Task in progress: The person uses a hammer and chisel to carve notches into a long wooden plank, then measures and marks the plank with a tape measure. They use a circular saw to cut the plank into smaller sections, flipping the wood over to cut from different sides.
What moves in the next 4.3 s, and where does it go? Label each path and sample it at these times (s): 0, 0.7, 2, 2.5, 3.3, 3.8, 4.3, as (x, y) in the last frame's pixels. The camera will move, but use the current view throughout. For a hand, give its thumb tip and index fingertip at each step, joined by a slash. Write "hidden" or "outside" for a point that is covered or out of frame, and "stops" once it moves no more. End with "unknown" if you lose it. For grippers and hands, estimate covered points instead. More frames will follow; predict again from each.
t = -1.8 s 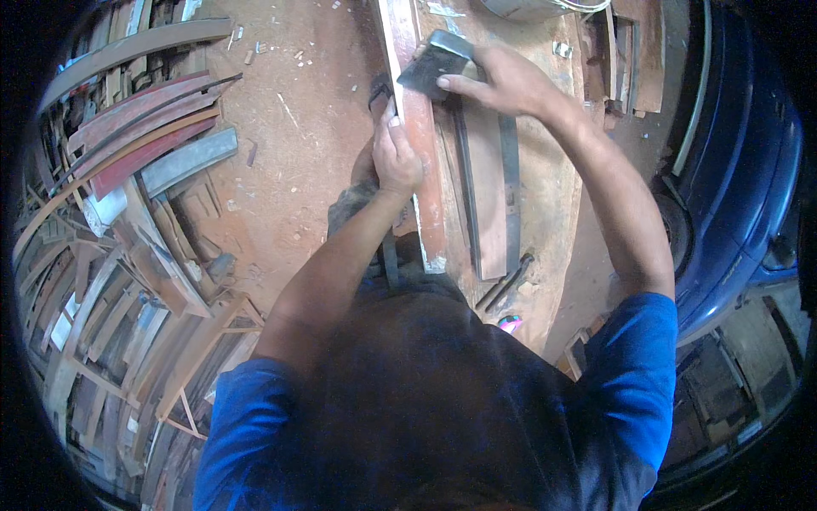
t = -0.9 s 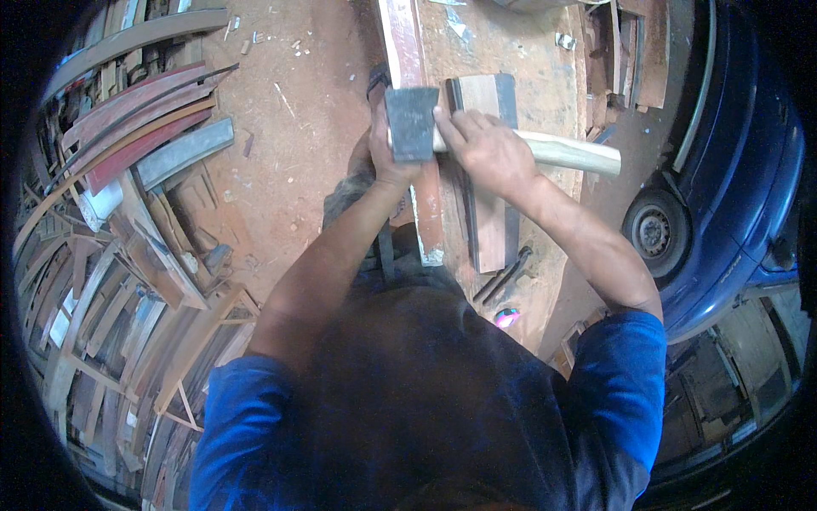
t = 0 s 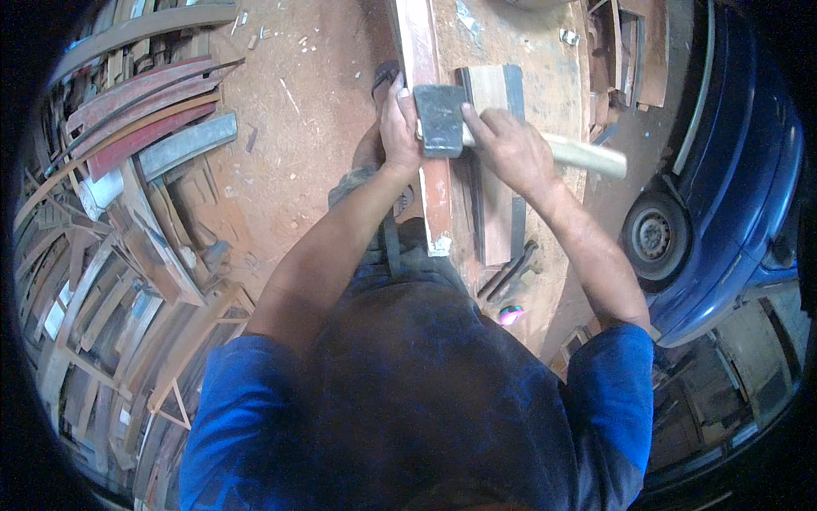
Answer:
axe with a pale wooden handle: (462, 132) (452, 35) (484, 102) stops
left hand: (408, 94)/(405, 77) (416, 65)/(405, 62) unknown
right hand: (487, 140)/(470, 107) (462, 27)/(486, 32) (321, 255)/(331, 226) (339, 253)/(338, 224) (449, 151)/(452, 137) (522, 257)/(538, 258) (506, 265)/(516, 268)

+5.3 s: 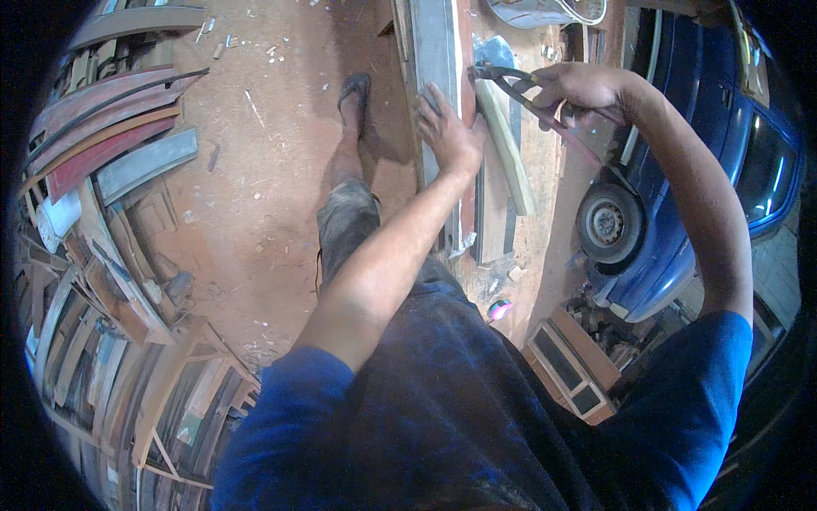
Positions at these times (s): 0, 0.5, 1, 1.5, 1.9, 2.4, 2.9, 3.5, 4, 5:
axe with a pale wooden handle: (495, 118) (495, 118) (495, 118) (495, 118) (495, 118) (495, 118) (495, 118) (495, 118) (505, 110) (487, 236)
long reddish notched wooden plank: (442, 51) (441, 51) (441, 51) (438, 50) (434, 25) (422, 13) (394, 56) stops
long metal pincers: (526, 89) (520, 64) (518, 62) (520, 80) (537, 90) (578, 81) (558, 14) (558, 119) (526, 124) (526, 124)
right hand: (543, 111)/(533, 104) (538, 84)/(532, 83) (522, 78)/(523, 70) (527, 101)/(522, 89) (514, 124)/(512, 100) (544, 110)/(535, 97) (570, 17)/(550, 12) (551, 124)/(557, 120) (494, 136)/(505, 121) (487, 238)/(484, 219)

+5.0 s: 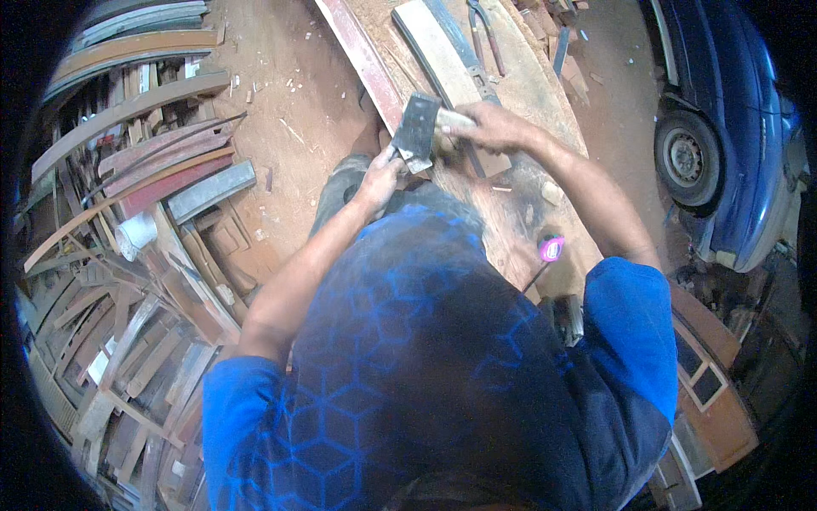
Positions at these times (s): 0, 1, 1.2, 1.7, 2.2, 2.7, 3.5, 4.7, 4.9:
axe with a pale wooden handle: (442, 121) (505, 155) (497, 153) (482, 138) (469, 88) (453, 85) (451, 112) (472, 85) (452, 132)
left hand: (410, 161)/(413, 141) (413, 157)/(414, 141) (406, 154)/(405, 142) (391, 140)/(404, 138) (402, 152)/(403, 142) (404, 153)/(405, 141) (398, 153)/(393, 145) (404, 156)/(398, 155) (402, 160)/(396, 159)
right hand: (446, 125)/(455, 119) (499, 157)/(498, 168) (490, 157)/(489, 165) (473, 149)/(481, 142) (457, 100)/(466, 95) (444, 97)/(456, 93) (450, 122)/(456, 116) (465, 102)/(471, 96) (457, 142)/(462, 136)

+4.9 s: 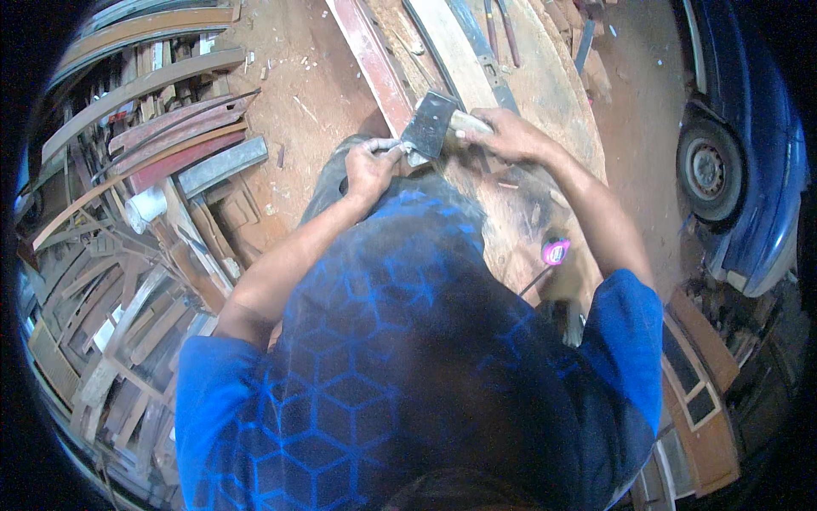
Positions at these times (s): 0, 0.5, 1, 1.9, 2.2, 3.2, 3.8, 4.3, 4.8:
axe with a pale wooden handle: (456, 123) (496, 99) (489, 97) (489, 97) (489, 97) (489, 97) (482, 101) (492, 105) (389, 15)
small whitish wood fragment with a nail: hidden (407, 143) (414, 135) (407, 116) (413, 110) (411, 64) hidden hidden hidden
left hand: (404, 148)/(398, 147) (410, 147)/(406, 137) (407, 141)/(399, 130) (396, 114)/(412, 101) (401, 107)/(412, 100) (398, 65)/(403, 60) (367, 28)/(365, 26) (329, 21)/(324, 10) (308, 13)/(302, 4)
right hand: (460, 135)/(468, 128) (487, 105)/(497, 109) (424, 142)/(424, 131) (424, 118)/(406, 105) (425, 120)/(411, 104) (422, 61)/(403, 78) (472, 109)/(507, 79) (488, 117)/(501, 109) (374, 31)/(389, 28)

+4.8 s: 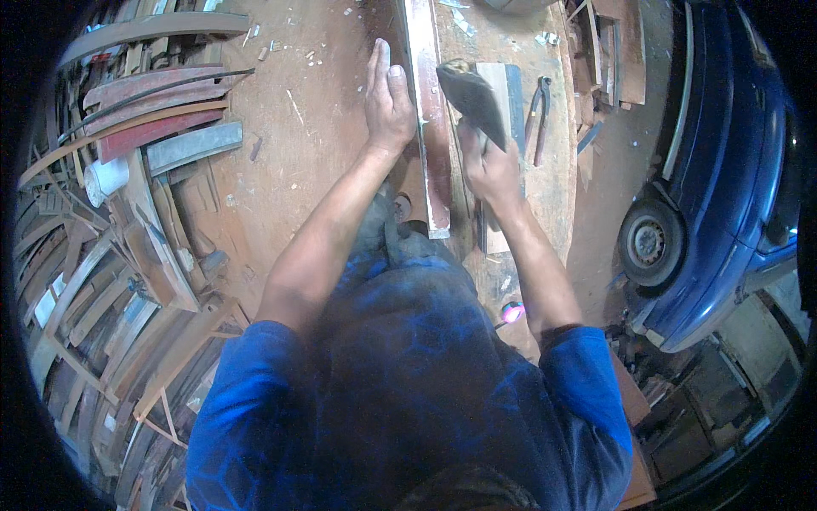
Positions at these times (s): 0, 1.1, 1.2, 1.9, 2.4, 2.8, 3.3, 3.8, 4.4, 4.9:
axe with a pale wooden handle: (477, 118) (501, 179) (497, 177) (497, 190) (554, 198) (511, 184) (446, 235) (457, 187) (425, 1) outside
left hand: (397, 69)/(384, 43) (422, 87)/(415, 83) (422, 70)/(417, 72) (388, 11)/(390, 24) (431, 158)/(411, 126) (410, 121)/(413, 125) (347, 157)/(343, 146) (251, 197)/(253, 206) (191, 42)/(199, 45) (198, 42)/(202, 53)
right hand: (459, 129)/(465, 122) (495, 189)/(516, 182) (494, 187)/(516, 179) (495, 193)/(515, 190) (548, 191)/(553, 205) (499, 181)/(513, 176) (464, 246)/(463, 234) (462, 185)/(461, 172) outside outside

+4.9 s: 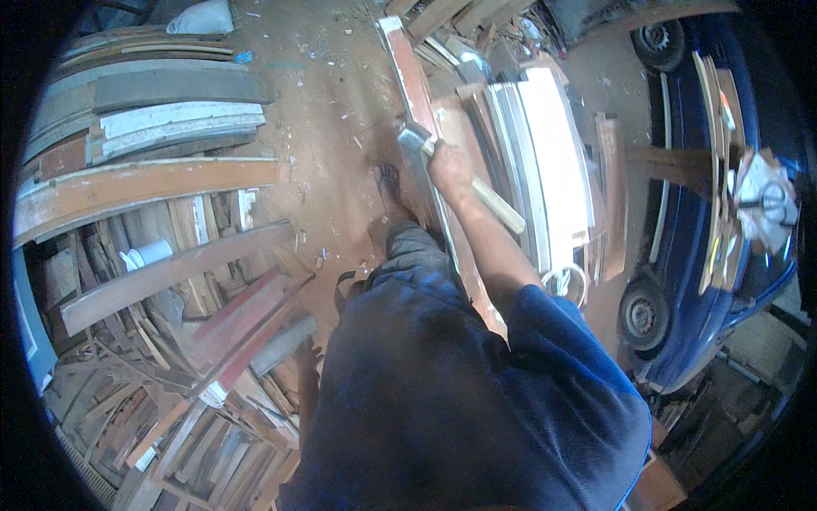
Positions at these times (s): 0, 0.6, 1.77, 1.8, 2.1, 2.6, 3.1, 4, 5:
axe with a pale wooden handle: (430, 152) (416, 162) (569, 330) (566, 343) (549, 377) (535, 376) stops
long reddish notched wooden plank: (444, 204) (444, 204) (444, 204) (444, 204) (444, 204) (444, 204) (492, 376) (511, 453) (521, 426)
left hand: (306, 334)/(308, 335) (282, 289)/(279, 293) (314, 324)/(314, 321) (319, 329)/(319, 328) (330, 343)/(332, 344) (347, 379)/(346, 374) (476, 388)/(468, 376) (489, 452)/(502, 429) (512, 429)/(516, 414)
right hand: (438, 153)/(440, 152) (395, 125)/(397, 129) (559, 347)/(555, 350) (557, 358)/(553, 359) (540, 394)/(547, 396) (521, 404)/(532, 395) (499, 430)/(511, 416) (504, 472)/(519, 458) (539, 445)/(531, 440)

